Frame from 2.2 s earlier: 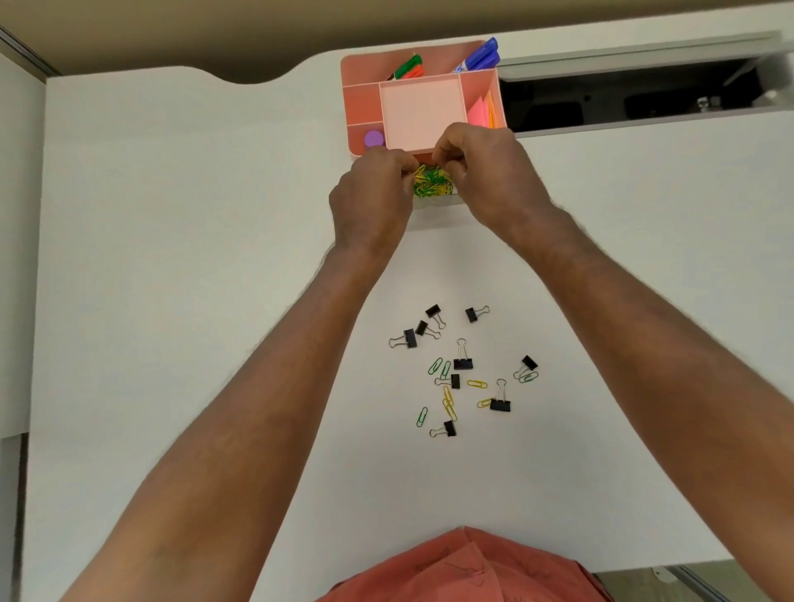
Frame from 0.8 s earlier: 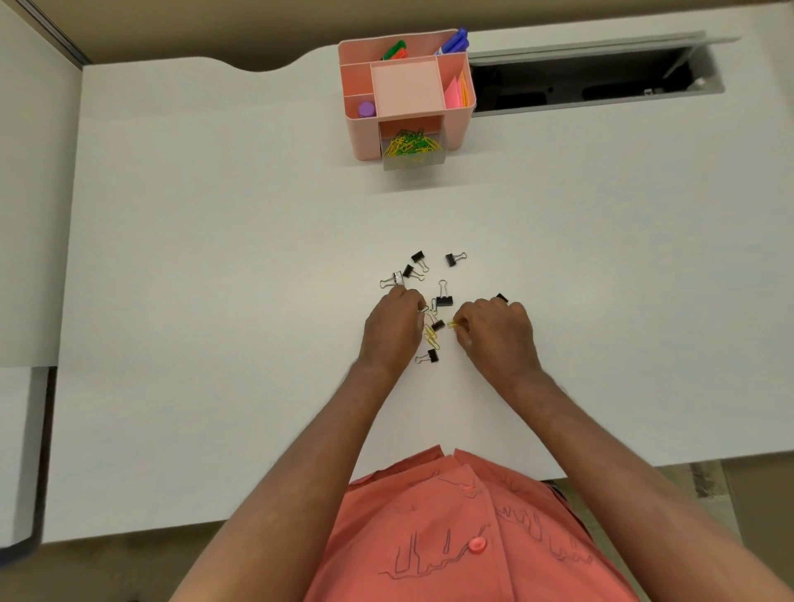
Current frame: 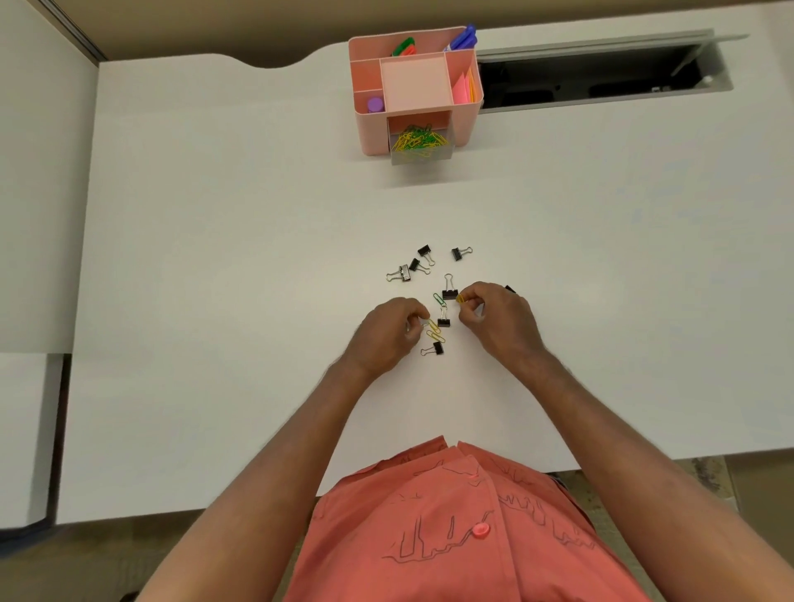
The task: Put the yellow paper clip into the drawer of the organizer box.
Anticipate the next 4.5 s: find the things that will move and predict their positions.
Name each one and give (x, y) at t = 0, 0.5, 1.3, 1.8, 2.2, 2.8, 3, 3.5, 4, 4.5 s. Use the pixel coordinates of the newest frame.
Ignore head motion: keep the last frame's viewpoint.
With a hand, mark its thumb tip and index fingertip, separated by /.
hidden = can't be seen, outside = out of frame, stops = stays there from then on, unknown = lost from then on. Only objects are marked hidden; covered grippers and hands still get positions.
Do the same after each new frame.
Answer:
yellow paper clip: (460, 299) (435, 286) (434, 292) (441, 289) (459, 267) (437, 129) hidden hidden hidden hidden
green paper clips: hidden hidden (414, 324) (420, 320) (419, 321) (422, 323) (416, 305) (419, 126) hidden hidden
left hand: (413, 325)/(425, 319) (419, 324)/(425, 326) (404, 328)/(404, 327) (408, 322)/(417, 314) (423, 327)/(414, 309) (411, 321)/(414, 323) (412, 309)/(414, 304) (410, 127)/(416, 123) (434, 278)/(433, 274) (434, 329)/(435, 332)
right hand: (466, 307)/(461, 304) (439, 284)/(437, 286) (449, 298)/(454, 303) (448, 293)/(448, 291) (461, 274)/(461, 271) (439, 124)/(436, 120) (428, 118)/(425, 113) (491, 220)/(485, 217) (518, 319)/(514, 304) (510, 321)/(514, 319)

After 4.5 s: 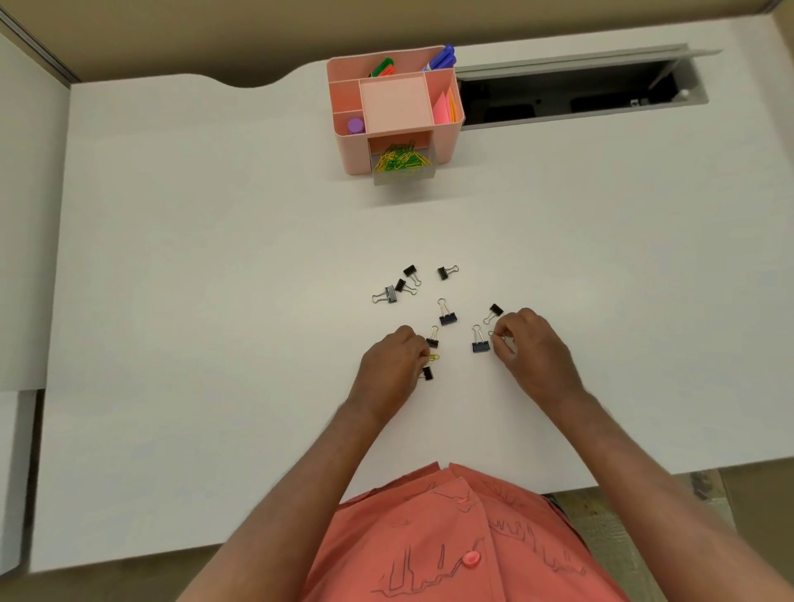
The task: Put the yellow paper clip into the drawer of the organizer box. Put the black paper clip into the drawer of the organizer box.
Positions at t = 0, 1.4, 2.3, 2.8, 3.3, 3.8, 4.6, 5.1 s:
clear drawer of coloured paper clips: (403, 164) (403, 164) (403, 164) (403, 164) (403, 164) (403, 164) (403, 164) (397, 141)
bunch of yellow paper clips: (429, 357) (426, 361) (472, 361) (467, 363) (452, 329) (416, 159) hidden hidden
green paper clip: (494, 335) (461, 370) (471, 365) (467, 367) (450, 332) hidden hidden hidden
left hand: (421, 352)/(423, 354) (404, 360)/(406, 358) (436, 360)/(429, 351) (436, 350)/(437, 355) (425, 308)/(427, 308) (352, 137)/(339, 133) (352, 125)/(334, 115) (353, 122)/(332, 114)
right hand: (498, 341)/(502, 339) (463, 360)/(450, 355) (479, 342)/(461, 347) (475, 342)/(457, 347) (457, 307)/(439, 311) (423, 164)/(416, 149) (429, 157)/(424, 147) (413, 120)/(394, 142)

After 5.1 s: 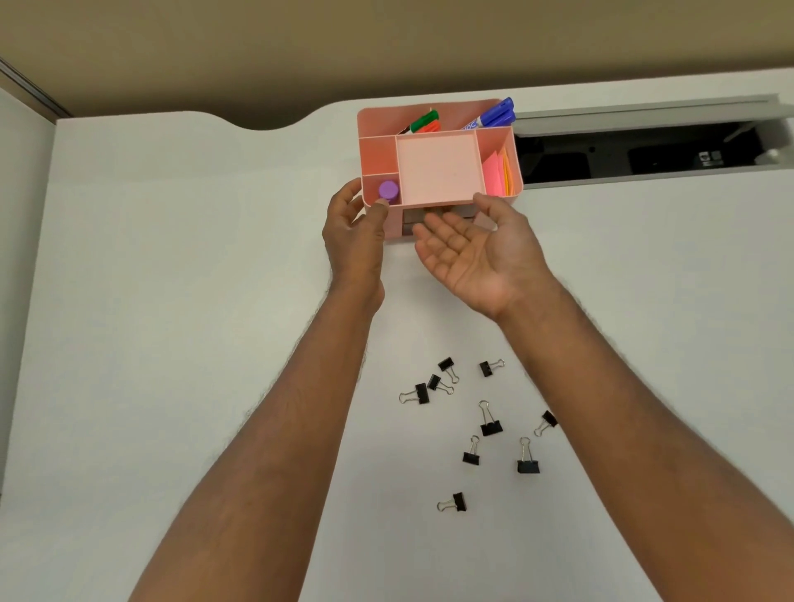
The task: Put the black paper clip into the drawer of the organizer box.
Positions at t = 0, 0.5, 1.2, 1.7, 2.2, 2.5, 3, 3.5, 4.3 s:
clear plastic drawer: hidden (430, 231) (444, 258) stops
grey-black binder clip: (419, 393) (419, 393) (419, 393) (423, 413) (425, 439) (440, 484) (427, 467) (414, 450) (434, 238)
large black binder clip: (527, 464) (527, 464) (527, 464) (527, 464) (526, 462) (521, 461) (521, 437) (481, 254) (442, 256)
small black binder clip: (548, 420) (548, 420) (548, 420) (538, 435) (529, 450) (527, 455) (528, 439) (489, 258) hidden
small black binder clip: (458, 503) (458, 503) (458, 503) (458, 503) (458, 503) (458, 503) (442, 479) (424, 453) hidden
left hand: (388, 193)/(363, 181) (386, 191)/(362, 181) (384, 269)/(370, 256) (422, 430)/(426, 402) (428, 455)/(424, 438) (448, 503)/(454, 487) (460, 512)/(465, 501) (439, 460)/(441, 454) (432, 243)/(442, 233)
right hand: (466, 198)/(436, 215) (441, 273)/(444, 225) (487, 318)/(487, 285) (514, 465)/(537, 414) (528, 478)/(517, 450) (527, 472)/(516, 466) (505, 443)/(502, 439) (483, 267)/(468, 251) (494, 263)/(482, 258)

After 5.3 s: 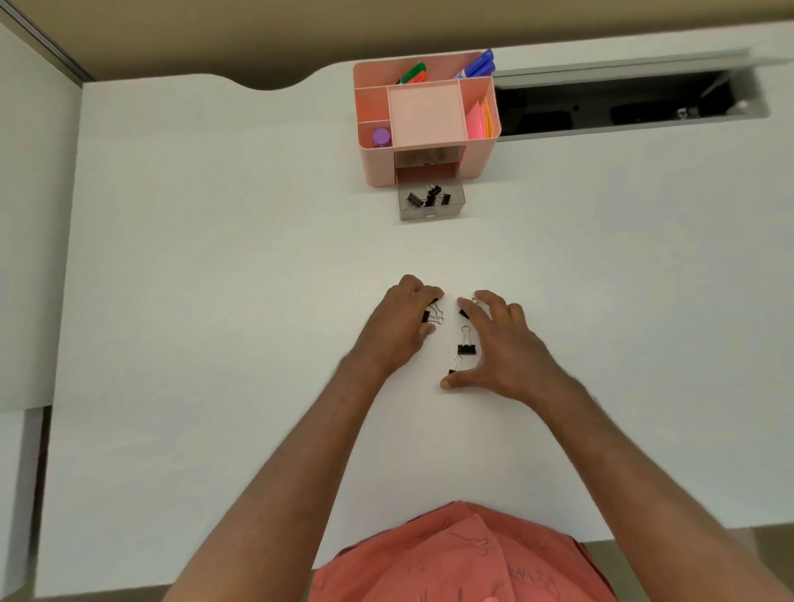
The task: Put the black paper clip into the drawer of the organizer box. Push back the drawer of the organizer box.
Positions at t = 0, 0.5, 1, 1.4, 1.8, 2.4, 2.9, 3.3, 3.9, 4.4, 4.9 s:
pair of small black binder clips: (431, 312) (430, 323) (420, 317) (417, 322) (400, 258) (426, 186) hidden hidden hidden hidden hidden
small black binder clip: (465, 312) (460, 332) (465, 321) (462, 299) (446, 184) hidden hidden hidden hidden hidden hidden
large black binder clip: (466, 348) (470, 344) (459, 333) (465, 362) (465, 362) (465, 362) (465, 362) (467, 356) (447, 193) hidden hidden
small black binder clip: (453, 371) (467, 358) (482, 344) (491, 305) hidden hidden hidden hidden hidden hidden hidden
left hand: (429, 327)/(437, 293) (419, 331)/(426, 314) (415, 325)/(425, 312) (414, 332)/(421, 321) (402, 269)/(403, 255) (417, 185)/(421, 170) (402, 254)/(405, 240) (409, 312)/(400, 277) (408, 310)/(401, 275) (405, 297)/(398, 269) (377, 145)/(358, 154)
right hand: (443, 383)/(464, 299) (460, 354)/(465, 331) (478, 341)/(468, 325) (469, 307)/(469, 305) (452, 184)/(441, 182) (472, 192)/(458, 185) (459, 341)/(463, 321) (462, 353)/(456, 333) (441, 197)/(433, 183) (466, 217)/(466, 203) (477, 196)/(435, 213)

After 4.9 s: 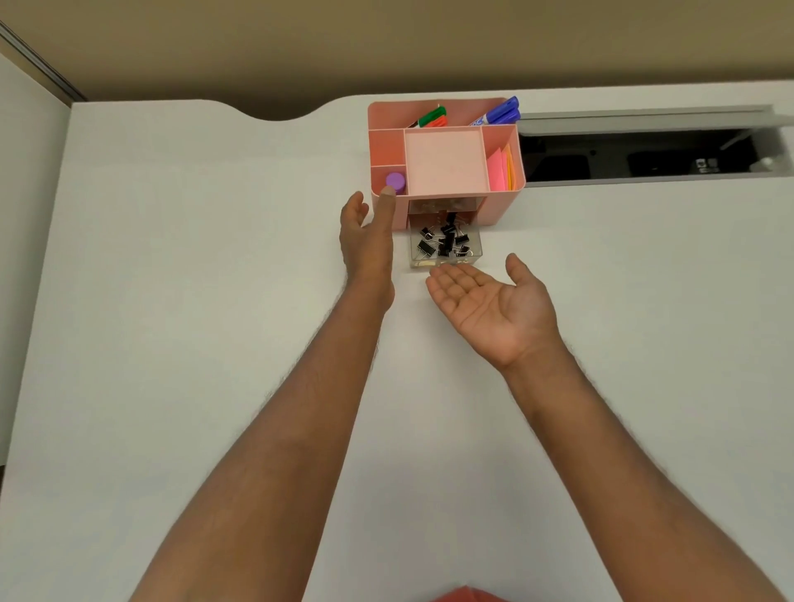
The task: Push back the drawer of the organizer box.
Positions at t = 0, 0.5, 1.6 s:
clear plastic drawer: (445, 243) (443, 221) (442, 220)
left hand: (392, 193)/(369, 198) (392, 188)/(378, 187) (409, 243)/(367, 223)
right hand: (499, 253)/(450, 265) (498, 207)/(451, 227) (484, 241)/(491, 226)

